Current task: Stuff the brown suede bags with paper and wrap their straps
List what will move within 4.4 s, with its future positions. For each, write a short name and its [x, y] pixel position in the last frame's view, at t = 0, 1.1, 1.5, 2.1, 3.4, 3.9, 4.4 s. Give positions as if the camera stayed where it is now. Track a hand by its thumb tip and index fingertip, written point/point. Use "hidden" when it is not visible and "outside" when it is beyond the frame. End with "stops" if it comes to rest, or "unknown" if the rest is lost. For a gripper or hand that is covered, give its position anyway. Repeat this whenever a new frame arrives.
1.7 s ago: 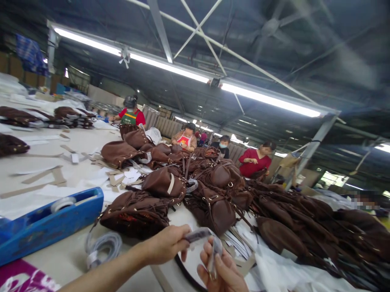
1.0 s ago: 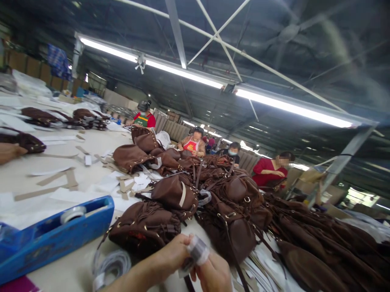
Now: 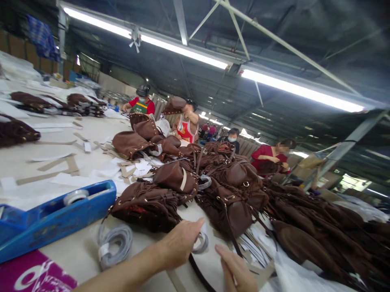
paper-wrapped bag strap: [199, 241] [170, 259] [167, 260] [160, 260] [161, 265] [159, 266] [158, 266]
left hand: [192, 245]/[206, 223] [167, 279]/[169, 287] [157, 273]/[156, 289] [152, 261]/[149, 274] [148, 267]/[152, 263] [147, 265]/[147, 244] [150, 264]/[150, 265]
right hand: [220, 259]/[214, 247] [168, 279]/[163, 282] [165, 281]/outside [180, 286]/[177, 280] [153, 283]/outside [148, 280]/[154, 269] [153, 276]/[160, 267]

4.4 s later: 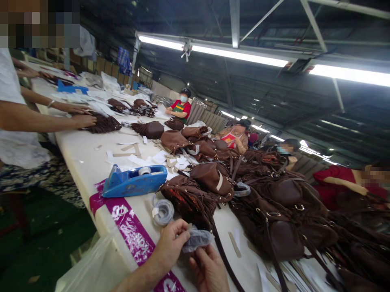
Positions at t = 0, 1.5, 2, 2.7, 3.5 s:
left hand: [191, 234]/[191, 235] [190, 245]/[194, 241] [186, 240]/[191, 240] [189, 239]/[189, 247] [189, 240]/[186, 248]
right hand: [194, 244]/[197, 242] [196, 243]/[196, 249] [197, 239]/[192, 239] [199, 234]/[194, 236] [199, 236]/[192, 242]

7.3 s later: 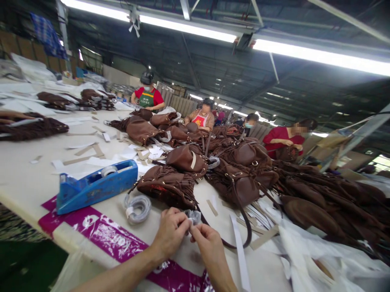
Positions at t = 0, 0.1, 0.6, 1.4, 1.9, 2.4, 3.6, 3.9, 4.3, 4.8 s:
paper-wrapped bag strap: [193, 219] [194, 221] [206, 241] [192, 241] [179, 259] stops
left hand: [189, 221]/[189, 233] [190, 219]/[190, 231] [192, 224]/[188, 241] [191, 233]/[191, 234] [168, 216]/[174, 214] [173, 196]/[172, 189] [174, 200]/[169, 205] [177, 207]/[170, 203] [172, 209]/[172, 212] [172, 210]/[167, 217]
right hand: [190, 226]/[191, 239] [192, 229]/[189, 235] [189, 234]/[193, 227] [199, 233]/[194, 245] unknown

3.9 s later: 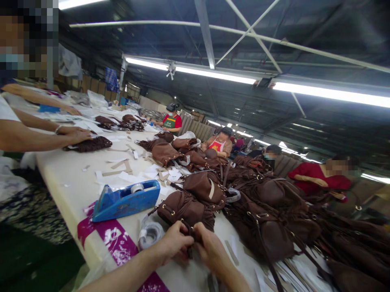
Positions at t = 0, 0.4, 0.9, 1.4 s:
left hand: [195, 238]/[188, 232] [190, 240]/[189, 243] [190, 241]/[184, 248] [184, 257]/[187, 257]
right hand: [205, 244]/[196, 240] [206, 247]/[199, 219] [204, 234]/[194, 216] [188, 235]/[184, 211]

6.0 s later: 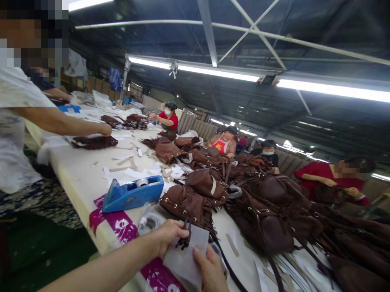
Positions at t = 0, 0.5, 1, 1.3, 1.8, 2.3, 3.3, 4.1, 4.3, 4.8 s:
white tissue paper sheet: [186, 255] [181, 261] [179, 263] [178, 264] [176, 263] [176, 257] [179, 266] [183, 260] [181, 259] [174, 261]
left hand: [194, 236]/[191, 234] [187, 239]/[189, 236] [185, 240]/[183, 234] [186, 241]/[182, 234] [187, 242]/[181, 235] [182, 235]/[179, 236] [180, 245]/[177, 239] [188, 236]/[182, 236] [186, 236]/[181, 237] [181, 237]/[180, 238]
right hand: [194, 247]/[192, 241] [186, 254]/[183, 240] [186, 259]/[184, 245] [188, 252]/[182, 244] [186, 236]/[188, 244] [185, 235]/[189, 245] [184, 239]/[187, 242] [183, 240]/[181, 239] [183, 242]/[181, 237] [182, 238]/[186, 245]

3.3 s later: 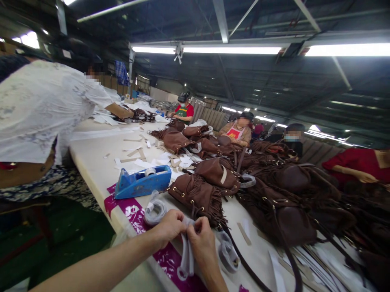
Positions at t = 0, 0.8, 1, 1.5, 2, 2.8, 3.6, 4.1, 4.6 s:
white tissue paper sheet: [186, 250] [190, 245] [188, 243] [181, 245] [180, 239] [185, 225] [181, 231] [180, 235] [180, 236]
left hand: [188, 231]/[184, 225] [195, 223]/[189, 222] [193, 223]/[189, 223] [189, 223]/[187, 224] [191, 225]/[189, 221] [183, 239]/[191, 220] [192, 216]/[191, 224] [193, 221]/[194, 226] [179, 233]/[192, 222]
right hand: [191, 225]/[195, 228] [190, 226]/[188, 226] [190, 228]/[189, 224] [189, 224]/[193, 231] [192, 215]/[196, 216] [195, 216]/[198, 219] [191, 220]/[195, 216] [185, 224]/[192, 213] [189, 223]/[189, 227]

